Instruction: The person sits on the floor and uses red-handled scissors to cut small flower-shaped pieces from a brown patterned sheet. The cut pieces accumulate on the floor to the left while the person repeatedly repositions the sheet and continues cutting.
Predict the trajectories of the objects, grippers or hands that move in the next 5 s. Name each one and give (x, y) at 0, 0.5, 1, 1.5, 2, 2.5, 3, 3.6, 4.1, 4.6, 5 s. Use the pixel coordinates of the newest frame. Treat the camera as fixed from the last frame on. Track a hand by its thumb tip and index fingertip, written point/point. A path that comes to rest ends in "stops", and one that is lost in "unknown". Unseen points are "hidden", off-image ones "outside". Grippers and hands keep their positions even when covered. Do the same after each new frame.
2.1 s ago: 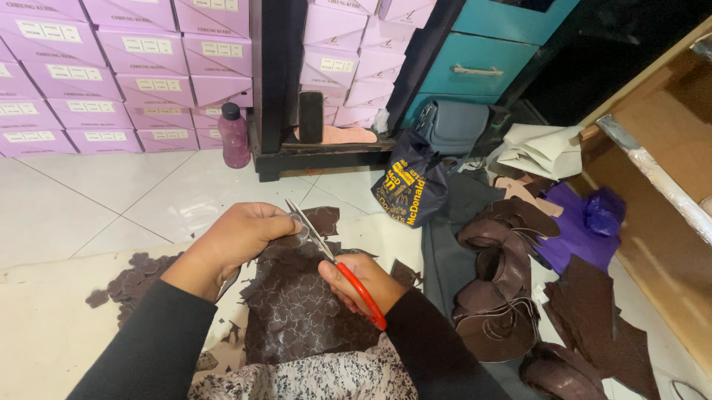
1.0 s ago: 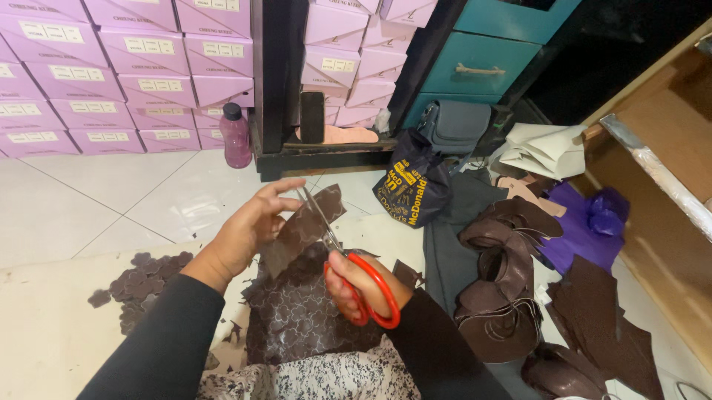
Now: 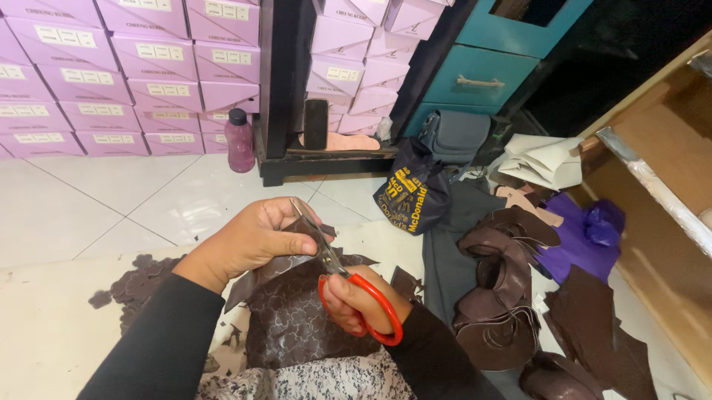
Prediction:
red-handled scissors: (339, 270) (371, 239) (376, 231) (385, 224) (348, 230) (334, 235) (330, 234) (328, 234) (329, 237) stops
brown patterned leather strip: (278, 262) (311, 256) (282, 331) stops
small brown leather flower piece: hidden (326, 196) (309, 190) (334, 225) (301, 193) (313, 192) (309, 192) (302, 189) (296, 190) (302, 190) (300, 194)
left hand: (314, 246)/(322, 227) (334, 229)/(329, 200) (308, 204)/(307, 177) (331, 220)/(335, 233) (305, 198)/(308, 194) (318, 197)/(316, 200) (311, 194)/(309, 198) (306, 193)/(305, 196) (299, 193)/(297, 196) (307, 193)/(310, 192) (308, 195)/(310, 195)
right hand: (332, 274)/(350, 308) (332, 255)/(346, 251) (347, 242)/(357, 247) (349, 235)/(362, 236) (316, 243)/(330, 251) (318, 237)/(316, 257) (318, 232)/(312, 257) (315, 229)/(315, 260) (316, 235)/(324, 265) (322, 237)/(326, 265) (323, 235)/(329, 266)

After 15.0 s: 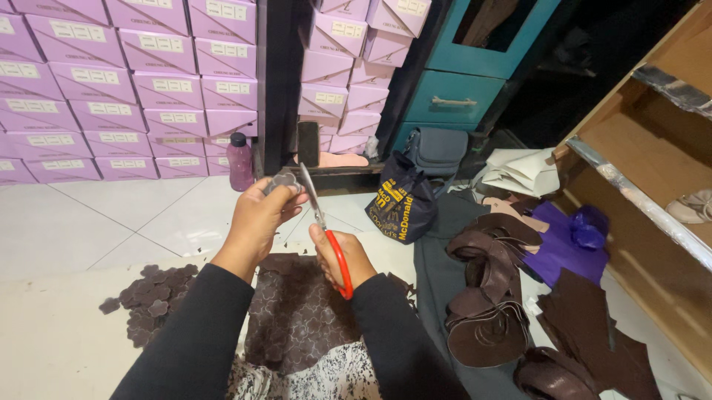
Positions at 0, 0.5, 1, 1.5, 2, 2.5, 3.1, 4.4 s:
small brown leather flower piece: (284, 183) (288, 187) (289, 188) (292, 180) (292, 181) (302, 181) (292, 183) (286, 184)

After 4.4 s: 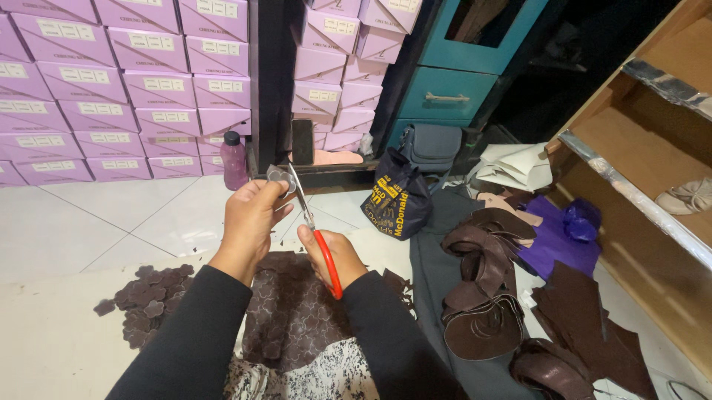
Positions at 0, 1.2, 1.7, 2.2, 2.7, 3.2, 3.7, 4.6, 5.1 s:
small brown leather flower piece: (280, 181) (286, 181) (287, 183) (295, 185) (289, 184) (296, 189) (292, 186) stops
left hand: (281, 183)/(278, 186) (290, 186)/(282, 183) (291, 189)/(281, 181) (299, 191)/(290, 187) (291, 189)/(292, 184) (298, 192)/(294, 194) (290, 187)/(293, 195) stops

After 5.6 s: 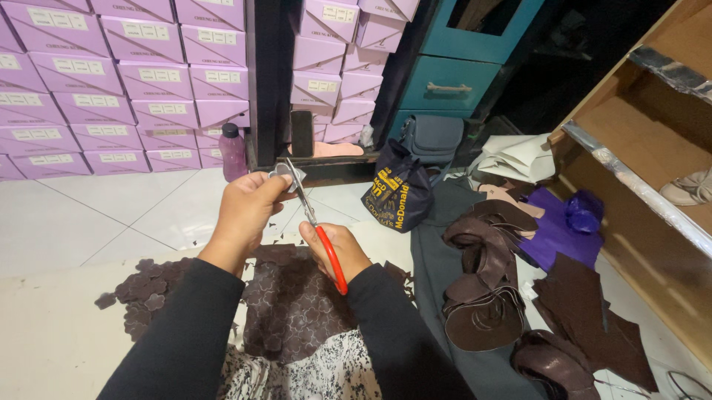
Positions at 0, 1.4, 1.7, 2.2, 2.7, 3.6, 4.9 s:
small brown leather flower piece: (288, 177) (292, 177) (290, 177) (297, 182) (302, 183) stops
left hand: (286, 177)/(287, 187) (292, 179)/(292, 188) (291, 177)/(290, 183) (299, 184)/(293, 180) (304, 183)/(293, 186) (303, 184)/(294, 185) (298, 181)/(286, 186)
right hand: (304, 223)/(318, 252) (304, 222)/(316, 250) (305, 222)/(317, 251) (313, 221)/(312, 248) (309, 215)/(301, 234) (306, 214)/(308, 241) (311, 216)/(310, 241)

